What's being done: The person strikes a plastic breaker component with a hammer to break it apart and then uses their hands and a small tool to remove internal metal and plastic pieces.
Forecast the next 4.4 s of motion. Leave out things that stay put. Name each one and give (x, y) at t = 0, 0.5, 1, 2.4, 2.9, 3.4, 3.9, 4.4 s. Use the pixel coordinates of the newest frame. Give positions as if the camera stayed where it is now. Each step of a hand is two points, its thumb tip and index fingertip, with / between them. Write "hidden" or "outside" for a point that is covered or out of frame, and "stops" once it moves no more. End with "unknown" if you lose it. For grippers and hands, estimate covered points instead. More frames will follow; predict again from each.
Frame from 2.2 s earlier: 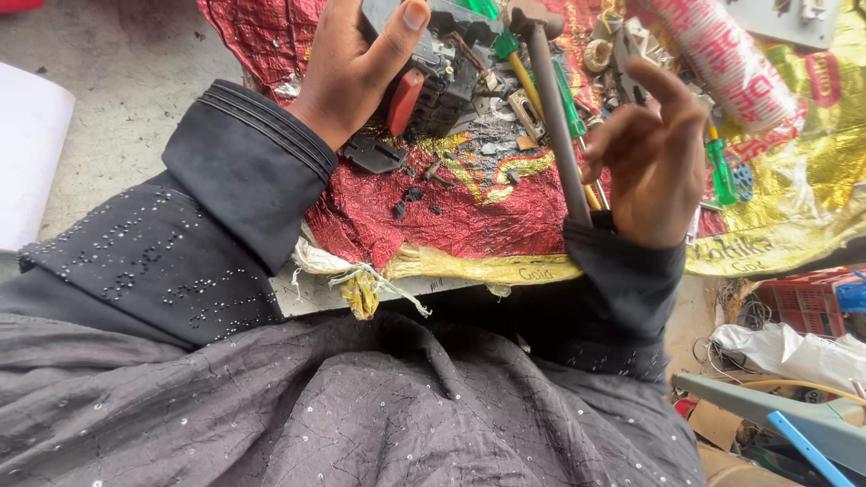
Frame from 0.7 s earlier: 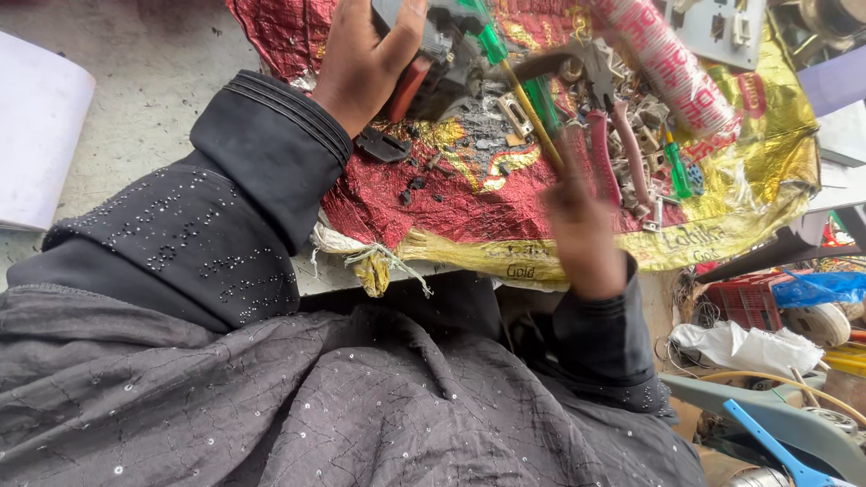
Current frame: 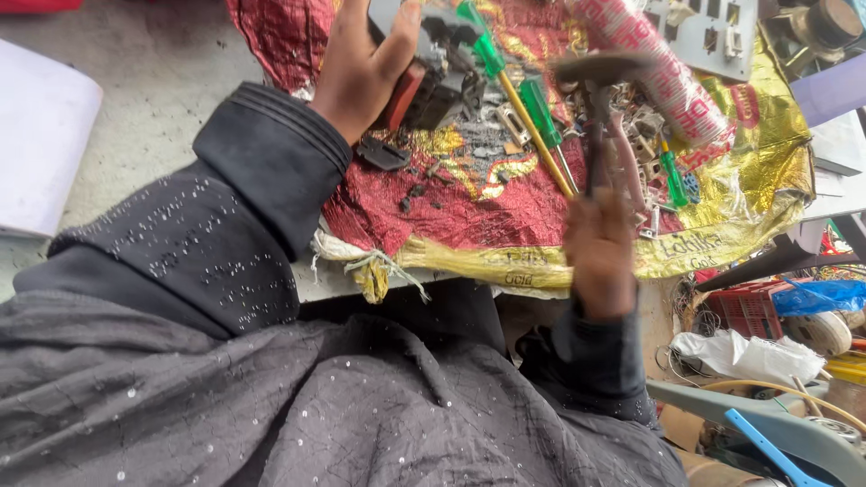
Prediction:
claw hammer: (599, 133) (593, 136) (704, 135) (742, 123) (775, 129) (680, 116) (499, 70) hidden
black and grey breaker with red switch: (426, 70) (425, 70) (426, 61) (420, 59) (429, 61) (429, 59) (428, 56) (426, 47)
left hand: (414, 18)/outside (409, 21)/(400, 10) (410, 17)/(402, 14) (404, 3)/(397, 22) (416, 9)/(402, 23) (415, 10)/outside outside (407, 4)/outside
right hand: (547, 207)/(584, 137) (559, 224)/(587, 164) (637, 190)/(644, 169) (633, 209)/(682, 166) (584, 198)/(623, 151) (577, 152)/(625, 109) (510, 150)/(543, 73) outside

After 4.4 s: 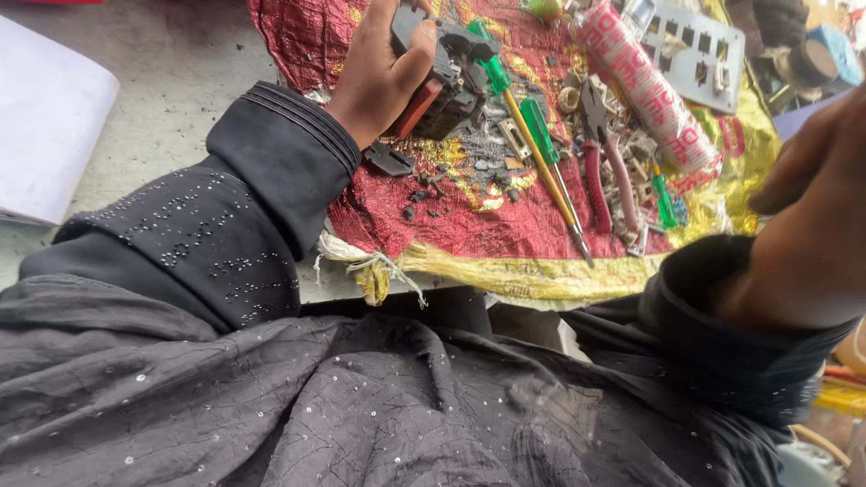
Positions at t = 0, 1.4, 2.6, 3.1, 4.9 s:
claw hammer: hidden (593, 93) (518, 121) (564, 122) (492, 161)
black and grey breaker with red switch: (440, 78) (446, 102) (453, 84) (460, 97) (373, 12)
left hand: (425, 43)/(412, 5) (429, 57)/(429, 51) (416, 45)/(429, 32) (429, 52)/(429, 37) unknown
right hand: (817, 81)/outside (582, 173)/(613, 103) (520, 195)/(538, 131) (558, 203)/(572, 146) (373, 233)/(383, 225)

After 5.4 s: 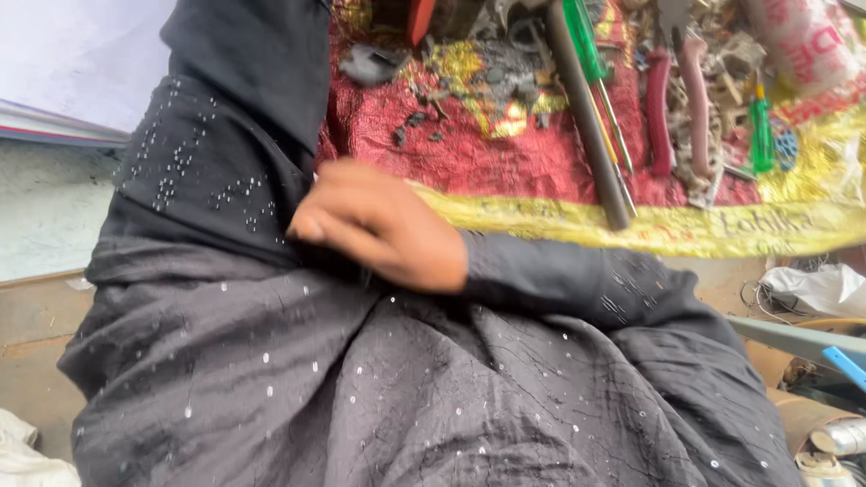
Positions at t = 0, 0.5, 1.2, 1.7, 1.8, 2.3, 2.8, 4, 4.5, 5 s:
small metal contact piece: hidden hidden (533, 34) (547, 18) (545, 20) (524, 25) (515, 31) (507, 70) (502, 87) (498, 66)
red and gold foil sack: (568, 135) (568, 135) (568, 135) (568, 135) (568, 135) (568, 135) (568, 135) (486, 132) (539, 105) (539, 105)
right hand: (316, 235)/(310, 214) (455, 63)/(423, 41) (564, 42)/(565, 16) (821, 28)/outside (775, 113)/(842, 48) (627, 137)/(654, 102) (846, 148)/outside (752, 68)/(769, 33) outside (599, 75)/(581, 41)

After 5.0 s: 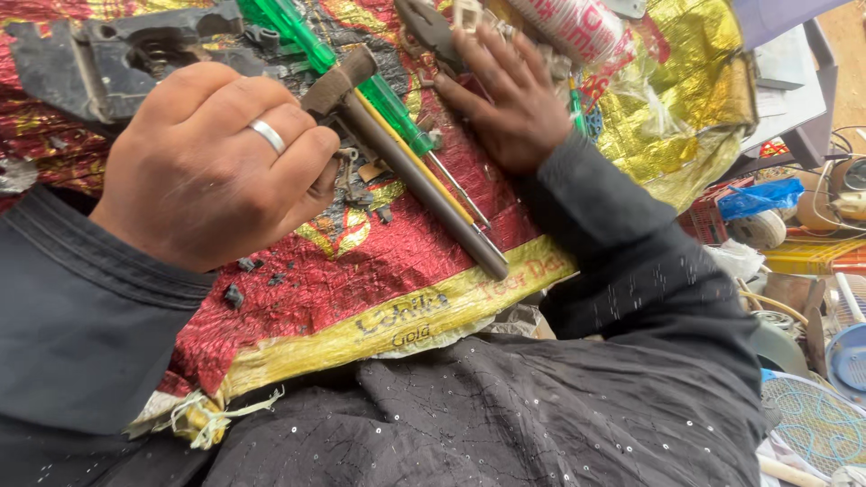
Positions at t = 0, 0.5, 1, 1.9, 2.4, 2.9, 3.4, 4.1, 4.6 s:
claw hammer: (403, 165) (403, 165) (403, 165) (483, 86) (401, 76) (381, 67) outside (443, 92) (574, 25)
black and grey breaker with red switch: (135, 74) (135, 74) (135, 74) (235, 94) (249, 80) (254, 80) (256, 73) (259, 85) (261, 94)
left hand: (324, 147)/(311, 136) (336, 158)/(324, 132) (274, 136)/(258, 97) (109, 61)/(138, 44) (172, 53)/(147, 9) (162, 49)/outside (151, 49)/outside unknown
right hand: (467, 111)/(439, 84) (414, 130)/(384, 68) (428, 77)/(422, 53) (490, 95)/(457, 46) (411, 101)/(403, 84) (393, 76)/(389, 62) (401, 31)/(406, 15) (427, 109)/(415, 67) (501, 78)/outside

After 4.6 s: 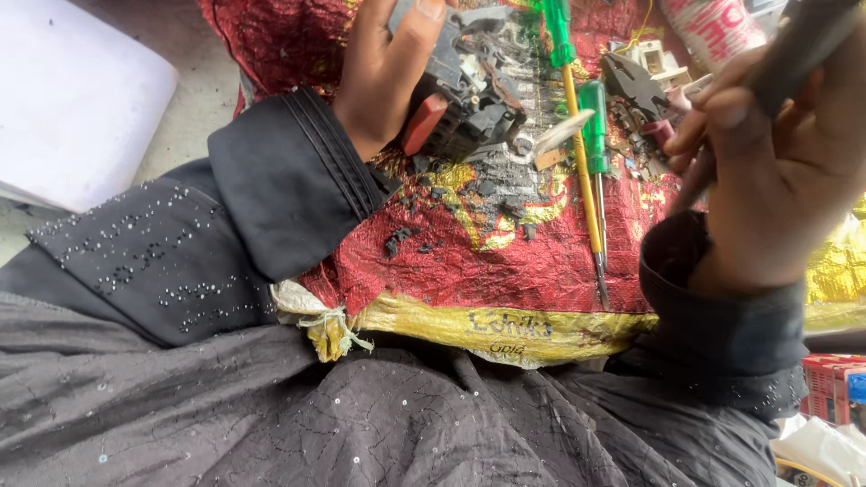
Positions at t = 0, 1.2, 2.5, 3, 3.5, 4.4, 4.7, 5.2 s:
claw hammer: (778, 74) (794, 71) (702, 89) (582, 104) (658, 95) (608, 90) (663, 84) (783, 48)
black and grey breaker with red switch: (455, 88) (464, 80) (476, 89) (471, 88) (469, 87) (468, 95) (468, 91) (452, 86)
left hand: (431, 8)/(447, 9) (439, 15)/(448, 12) (447, 10)/(448, 26) outside/(457, 11) outside/(462, 20) (440, 15)/outside (434, 8)/(460, 19) (397, 4)/(431, 19)
right hand: (687, 107)/(733, 39) (659, 107)/(698, 43) (600, 140)/(617, 83) (575, 137)/(583, 77) (616, 142)/(636, 136) (577, 128)/(623, 48) (636, 124)/(712, 57) (635, 102)/(697, 22)

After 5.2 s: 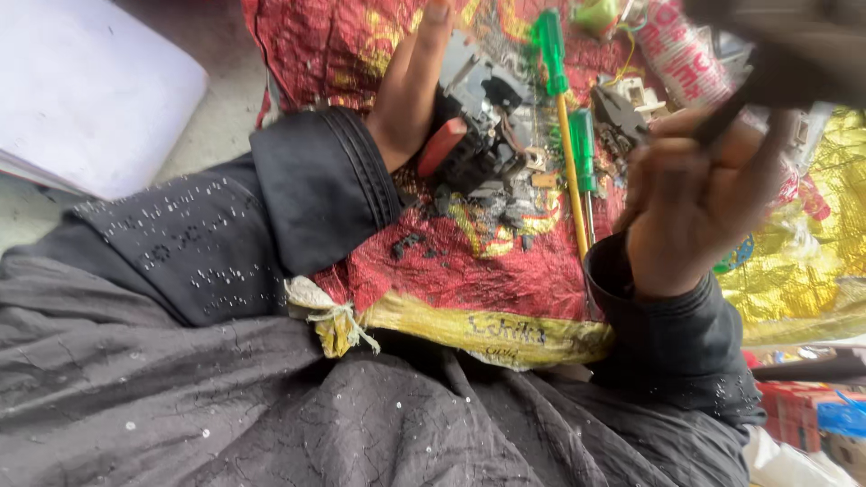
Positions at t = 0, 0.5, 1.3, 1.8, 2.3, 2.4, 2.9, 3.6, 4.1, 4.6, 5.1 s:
claw hammer: (741, 97) (697, 93) (613, 138) (595, 151) (595, 167) (596, 168) (576, 183) (557, 210) (568, 182) (696, 222) (701, 199)
black and grey breaker with red switch: (474, 119) (464, 104) (457, 106) (443, 113) (469, 114) (466, 122) (471, 113) (470, 123) (480, 111) (480, 121) (461, 134)
left hand: (438, 49)/(459, 64) (435, 45)/(457, 63) (419, 42)/(444, 61) (422, 43)/(446, 62) (424, 37)/(448, 63) (426, 40)/(449, 64) (442, 27)/(464, 50) (447, 37)/(458, 65) (452, 13)/(475, 47) (455, 24)/(475, 56) (435, 35)/(458, 74)
right hand: (630, 140)/(678, 83) (620, 166)/(613, 152) (578, 185)/(593, 182) (632, 169)/(645, 139) (577, 201)/(605, 151) (580, 194)/(604, 151) (587, 235)/(605, 209) (575, 296)/(610, 238) (595, 291)/(609, 224) (633, 297)/(665, 234) (614, 295)/(653, 230)

